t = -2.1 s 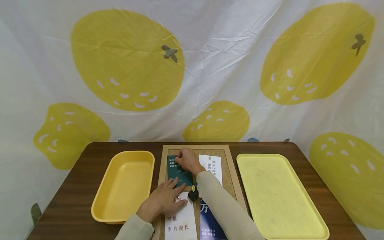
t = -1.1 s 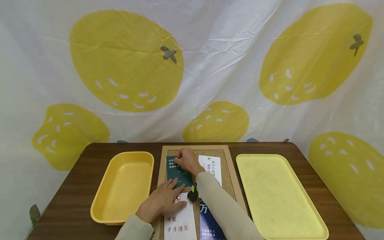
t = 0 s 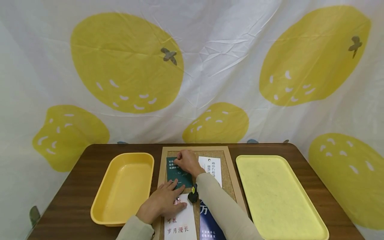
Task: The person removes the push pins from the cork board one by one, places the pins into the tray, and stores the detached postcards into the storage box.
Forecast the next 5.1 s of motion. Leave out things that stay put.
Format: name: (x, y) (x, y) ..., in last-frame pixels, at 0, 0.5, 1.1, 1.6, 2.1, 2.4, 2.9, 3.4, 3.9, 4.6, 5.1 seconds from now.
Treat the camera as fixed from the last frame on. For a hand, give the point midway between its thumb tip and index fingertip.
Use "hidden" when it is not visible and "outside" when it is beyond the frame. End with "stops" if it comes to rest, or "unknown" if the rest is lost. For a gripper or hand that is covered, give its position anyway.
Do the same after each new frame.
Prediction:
small metal push pin: hidden hidden hidden (189, 158) (203, 160) (213, 160) (231, 161) (243, 166) hidden hidden hidden
right hand: (180, 158) (181, 158) (183, 158) (192, 157) (204, 159) (214, 158) (230, 159) (242, 163) (245, 166) stops

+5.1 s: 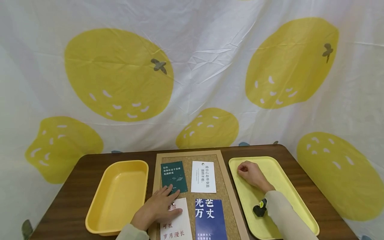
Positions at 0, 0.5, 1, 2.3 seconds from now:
right hand: (237, 168) (237, 166) (234, 164) (206, 164)

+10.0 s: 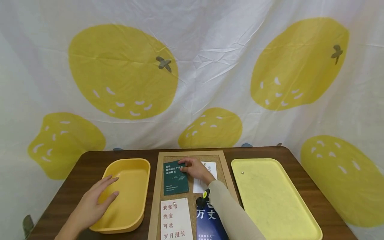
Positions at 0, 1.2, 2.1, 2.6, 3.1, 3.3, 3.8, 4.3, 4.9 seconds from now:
left hand: (126, 182) (111, 184) (110, 188) stops

